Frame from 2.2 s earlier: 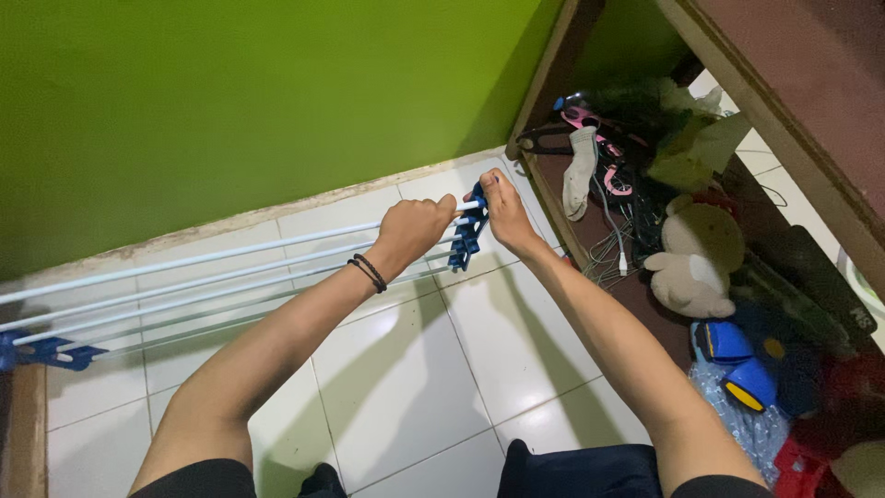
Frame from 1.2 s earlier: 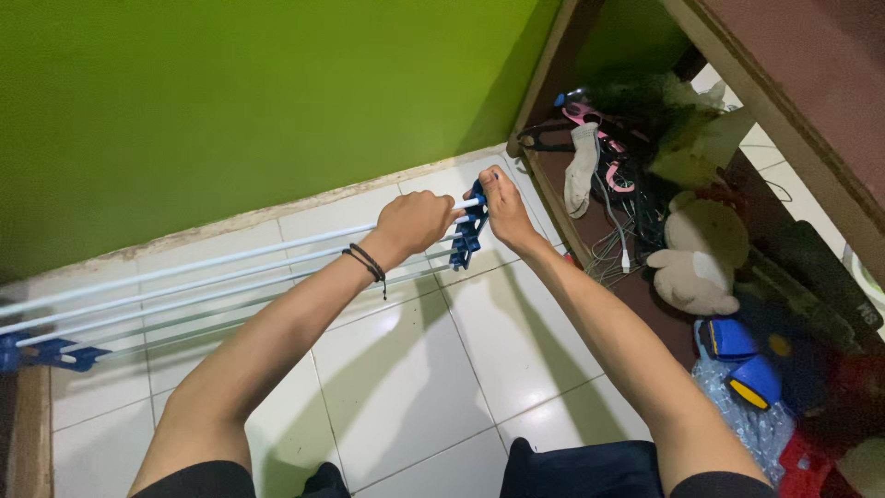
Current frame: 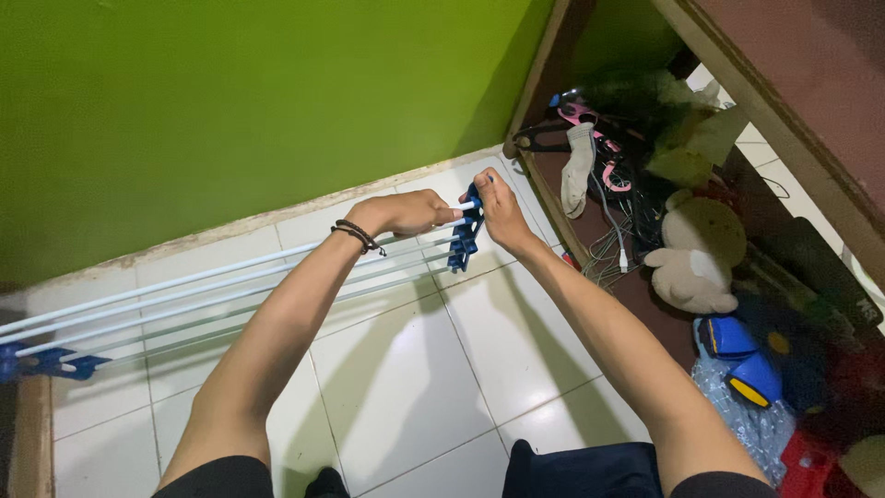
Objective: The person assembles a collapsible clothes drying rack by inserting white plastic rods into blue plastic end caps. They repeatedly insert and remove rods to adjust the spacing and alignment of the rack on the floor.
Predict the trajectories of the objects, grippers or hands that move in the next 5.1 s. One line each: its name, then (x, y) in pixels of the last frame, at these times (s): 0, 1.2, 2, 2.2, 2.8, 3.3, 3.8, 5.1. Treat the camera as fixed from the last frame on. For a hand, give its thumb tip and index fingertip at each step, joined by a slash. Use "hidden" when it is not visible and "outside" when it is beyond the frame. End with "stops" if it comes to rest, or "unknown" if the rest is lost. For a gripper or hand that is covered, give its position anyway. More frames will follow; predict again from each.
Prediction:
white plastic rod: (235, 266) (235, 257) (234, 281) (232, 288) (234, 261) (237, 285) (241, 274) (240, 276)

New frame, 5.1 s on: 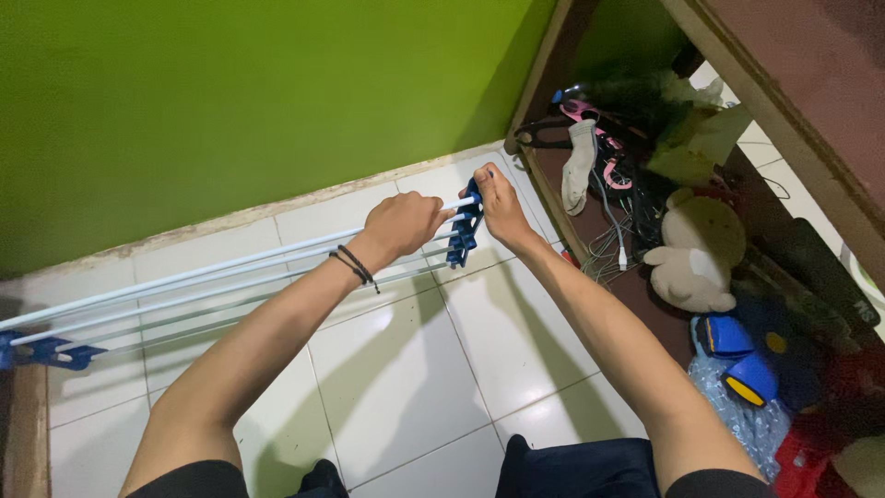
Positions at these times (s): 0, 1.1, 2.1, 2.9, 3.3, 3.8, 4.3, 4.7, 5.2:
white plastic rod: (235, 261) (237, 262) (237, 259) (236, 260) (236, 256) (234, 258) (233, 261) (229, 259) (229, 280)

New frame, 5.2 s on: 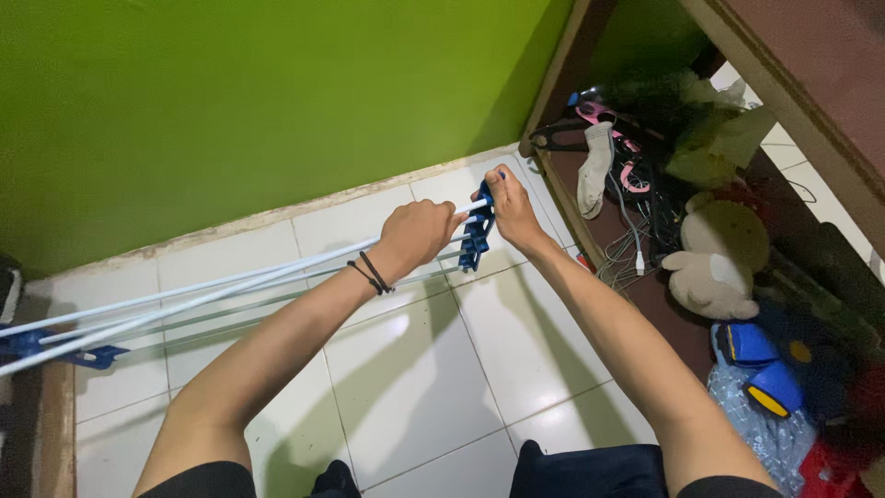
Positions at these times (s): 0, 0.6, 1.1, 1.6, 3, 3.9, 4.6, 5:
white plastic rod: (242, 286) (244, 268) (242, 272) (237, 270) (244, 266) (258, 272) (332, 231) (319, 250)
left hand: (464, 217)/(440, 227) (462, 210)/(427, 221) (460, 218)/(439, 221) (464, 216)/(431, 229) (468, 212)/(435, 231) (483, 219)/(449, 241) (437, 126)/(404, 162) (392, 112)/(376, 152)
right hand: (490, 172)/(487, 190) (491, 174)/(486, 192) (491, 173)/(486, 191) (491, 172)/(486, 190) (494, 171)/(490, 188) (494, 168)/(490, 185) (491, 161)/(486, 179) (480, 161)/(478, 170)

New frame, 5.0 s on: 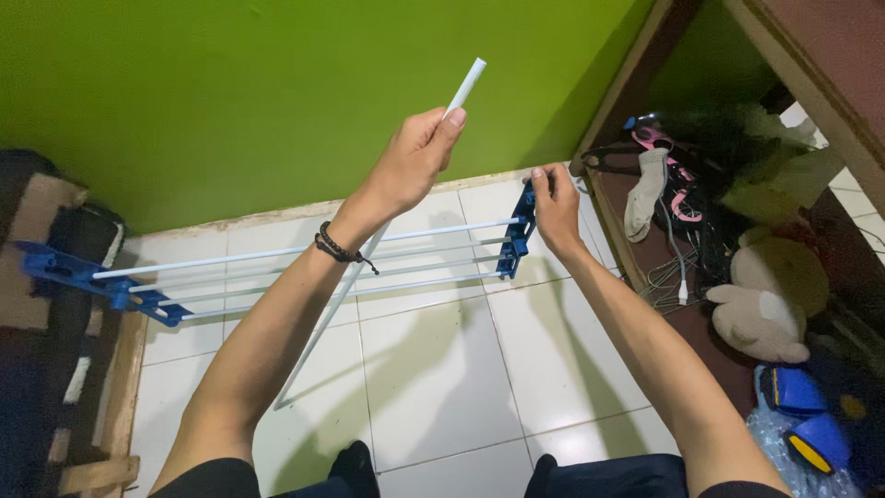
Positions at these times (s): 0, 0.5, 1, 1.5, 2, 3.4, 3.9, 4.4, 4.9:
white plastic rod: (376, 238) (348, 230) (314, 223) (260, 192) (237, 162) (310, 142) (320, 153) (302, 134) (103, 136)
blue and white rack frame: (329, 267) (321, 270) (323, 254) (329, 218) (321, 174) (329, 159) stops
left hand: (460, 113)/(439, 151) (410, 66)/(403, 108) (353, 34)/(356, 81) outside/(272, 42) outside/(224, 6) (336, 19)/outside (349, 27)/(348, 11) outside outside
right hand: (536, 169)/(533, 178) (512, 179)/(523, 179) (531, 150)/(544, 150) (543, 123)/(556, 124) (517, 97)/(529, 97) (521, 96)/(537, 83) (499, 111)/(531, 80) (337, 240)/(326, 247) (286, 223)/(293, 224)

